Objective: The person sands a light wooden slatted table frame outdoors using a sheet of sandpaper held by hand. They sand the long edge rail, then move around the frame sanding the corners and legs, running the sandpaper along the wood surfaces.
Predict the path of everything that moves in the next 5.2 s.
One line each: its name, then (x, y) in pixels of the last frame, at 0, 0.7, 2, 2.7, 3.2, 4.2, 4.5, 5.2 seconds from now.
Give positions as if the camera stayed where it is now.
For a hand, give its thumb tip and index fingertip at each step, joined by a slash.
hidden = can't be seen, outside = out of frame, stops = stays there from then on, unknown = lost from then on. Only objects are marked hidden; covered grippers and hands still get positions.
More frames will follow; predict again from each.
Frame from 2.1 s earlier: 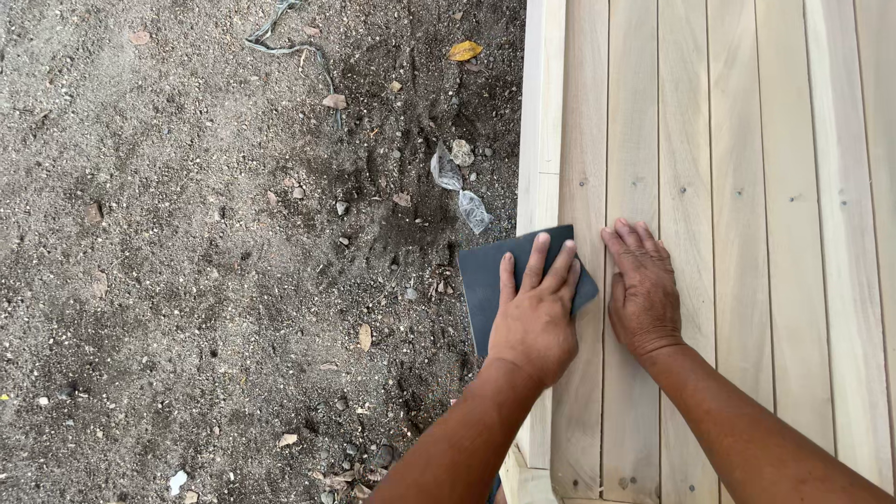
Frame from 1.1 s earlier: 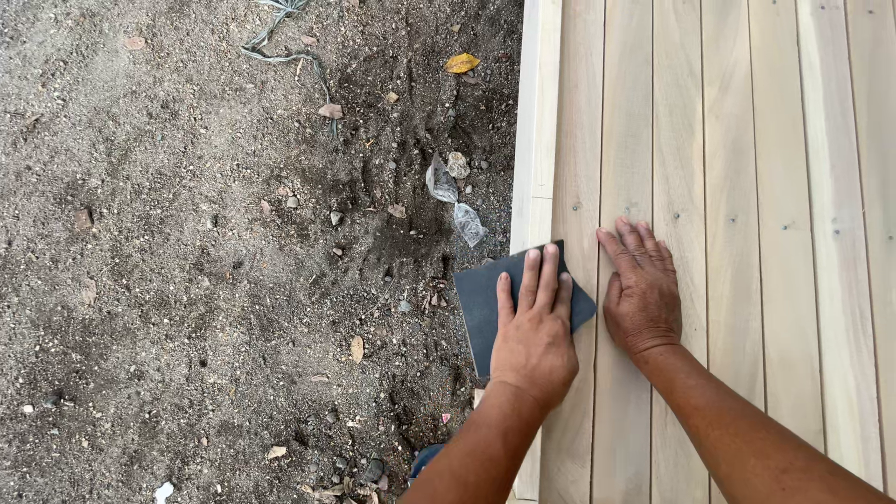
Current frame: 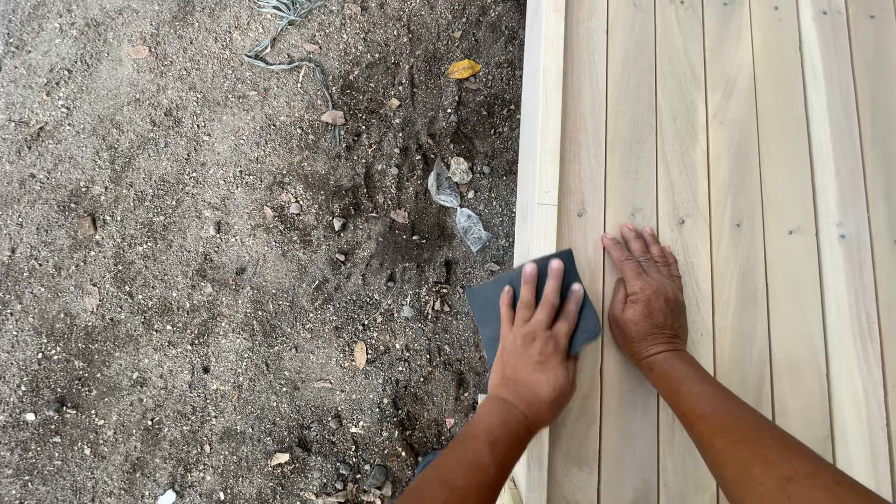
dark gray sandpaper sheet: (532, 308) (536, 390) (521, 283) (539, 129) (543, 105) (557, 284) (537, 276) (524, 278)
left hand: (575, 349)/(575, 290) (572, 425)/(575, 356) (555, 309)/(551, 252) (570, 147)/(571, 98) (584, 129)/(592, 77) (559, 332)/(612, 314) (549, 330)/(602, 291) (543, 342)/(579, 326)
right hand: (629, 276)/(606, 235) (626, 278)/(607, 236) (613, 286)/(603, 241) (605, 229)/(603, 181) (623, 229)/(643, 190) (639, 362)/(648, 343) (617, 455)/(624, 433) outside

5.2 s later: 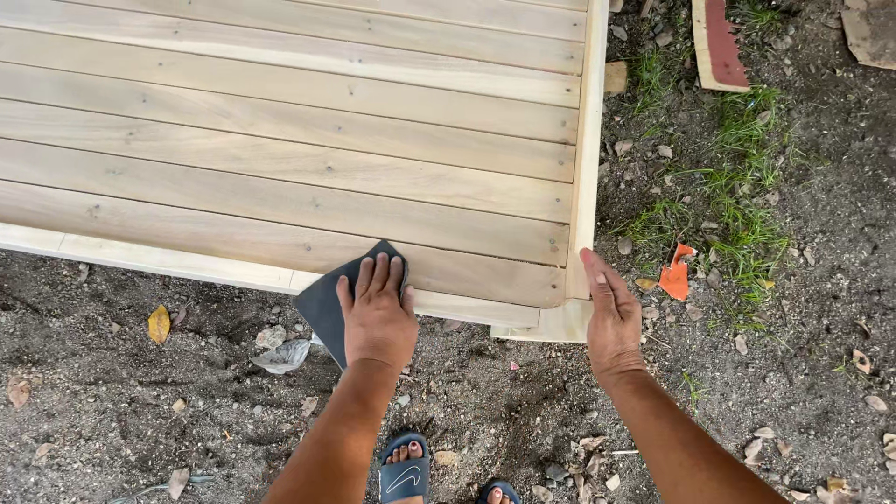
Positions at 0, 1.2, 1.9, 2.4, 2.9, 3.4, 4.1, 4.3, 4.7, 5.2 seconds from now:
dark gray sandpaper sheet: (353, 302) (389, 302) (607, 285) (578, 335) (573, 339) (587, 324) (581, 361) (576, 355) (578, 370) (582, 348)
left hand: (411, 292)/(402, 259) (444, 293)/(430, 260) (633, 245)/(632, 249) (599, 247)/(607, 225) (591, 242)/(601, 208) (615, 236)/(606, 208) (596, 240)/(599, 208) (607, 238)/(595, 202) (607, 231)/(588, 195) (606, 225)/(591, 199)
right hand: (598, 272)/(585, 253) (571, 283)/(559, 262) (657, 280)/(628, 261) (552, 366)/(577, 296) (544, 381)/(577, 311) (571, 338)/(597, 310) (594, 351)/(569, 345) (585, 343)/(555, 349) (585, 360)/(563, 338) (584, 337)/(564, 313)

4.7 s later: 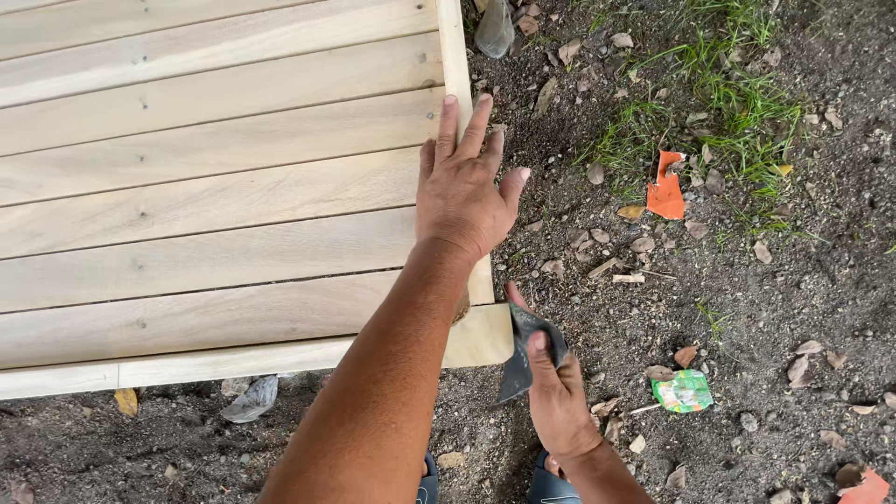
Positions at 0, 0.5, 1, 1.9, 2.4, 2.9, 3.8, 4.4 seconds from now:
dark gray sandpaper sheet: (532, 350) (529, 324) (529, 322) (543, 307) (546, 310) (545, 304) (524, 304) (536, 294)
left hand: (522, 171)/(492, 130) (519, 163)/(498, 133) (526, 147)/(510, 125) (517, 126)/(524, 107) (521, 120)/(527, 99) (542, 163)/(525, 102) (550, 311)/(537, 300) (580, 274)/(555, 264)
right hand: (535, 338)/(511, 313) (524, 312)/(501, 285) (516, 303)/(497, 278) (525, 300)/(503, 280) (528, 290)/(513, 258) (529, 285)/(507, 292) (520, 282)/(501, 276) (548, 288)/(525, 263)

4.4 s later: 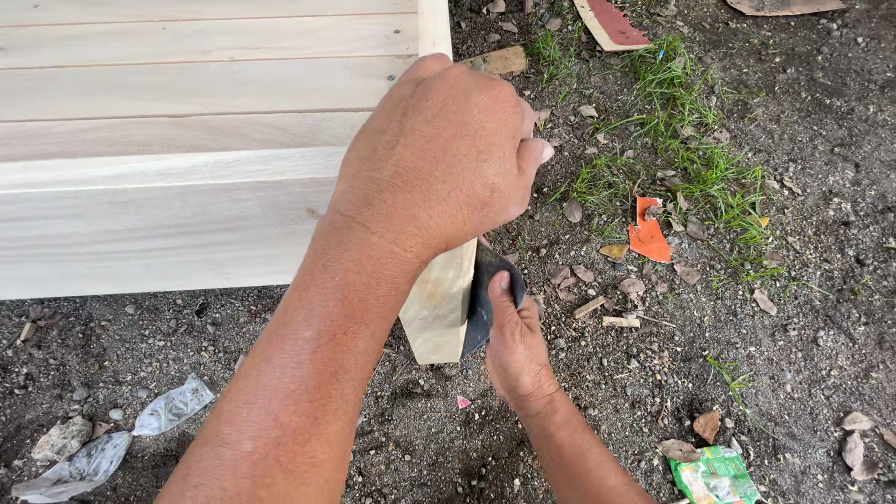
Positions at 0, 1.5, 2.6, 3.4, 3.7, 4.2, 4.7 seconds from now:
dark gray sandpaper sheet: (490, 294) (489, 282) (475, 345) (485, 306) (474, 319) hidden hidden
left hand: (537, 154)/(504, 154) (565, 135)/(529, 115) (492, 119)/(504, 62) (494, 152)/(507, 102) (492, 162)/(507, 116) (482, 162)/(500, 116) (491, 166)/(505, 118)
right hand: (505, 276)/(479, 261) (487, 238)/(468, 252) (461, 279)/(446, 297) (426, 257)/(398, 244) (402, 252)/(377, 239) (401, 232)/(372, 219) (397, 258)/(374, 255)

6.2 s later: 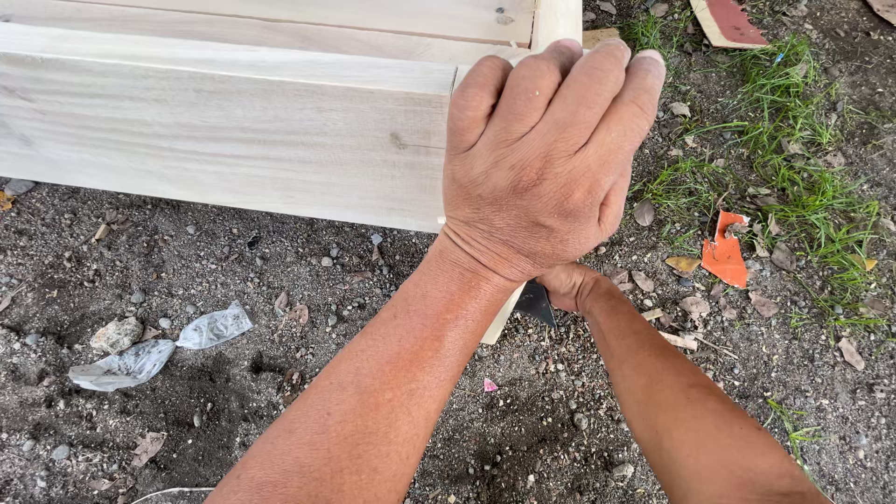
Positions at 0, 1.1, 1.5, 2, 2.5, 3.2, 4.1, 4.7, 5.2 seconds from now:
dark gray sandpaper sheet: (533, 301) (527, 315) (529, 301) (538, 289) (577, 256) (608, 139) (607, 120) (559, 100) (559, 82)
left hand: (615, 122)/(647, 51) (610, 119)/(647, 45) (612, 124)/(644, 52) (613, 118)/(650, 44) (635, 130)/(662, 18) (565, 72)/(551, 61) (558, 91)/(550, 62) (408, 61)/(409, 77) (422, 82)/(415, 86)
right hand: (464, 247)/(451, 254) (510, 240)/(488, 247) (537, 234)/(506, 248) (563, 245)/(532, 229) (593, 213)/(567, 186) (619, 165)/(583, 138) (612, 136)/(604, 62) (516, 167)/(513, 70) (528, 185)/(476, 57)

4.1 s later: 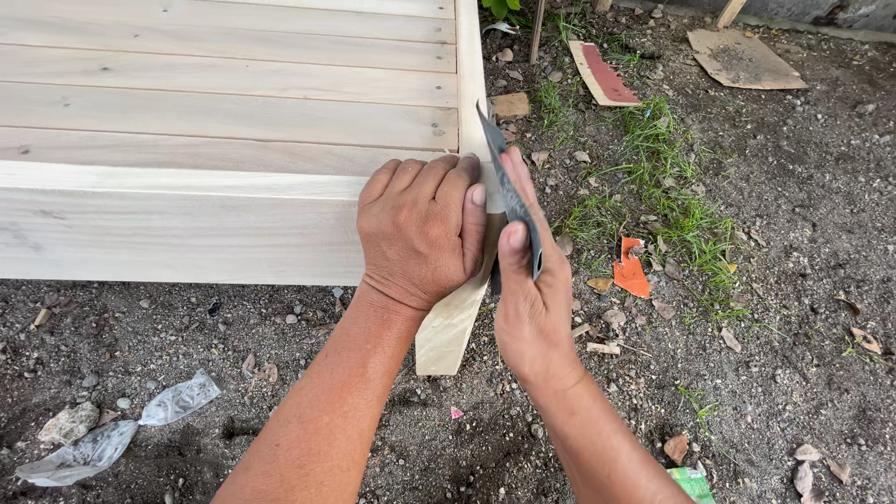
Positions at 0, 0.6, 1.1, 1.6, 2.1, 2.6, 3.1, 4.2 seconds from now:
dark gray sandpaper sheet: (510, 203) (478, 188) (477, 176) (481, 199) (485, 221) (478, 213) (482, 216) (455, 186)
left hand: (477, 184)/(469, 164) (371, 168)/(371, 176) (382, 180)/(376, 182) (357, 181)/(345, 107) (366, 200)/(356, 119) (358, 190)/(350, 121) (341, 183)/(338, 118) (301, 181)/(294, 115)
right hand: (512, 217)/(504, 163) (454, 234)/(445, 170) (464, 245)/(419, 162) (455, 262)/(417, 171) (473, 293)/(421, 197) (466, 275)/(424, 184) (480, 282)/(424, 201) (461, 262)/(399, 209)

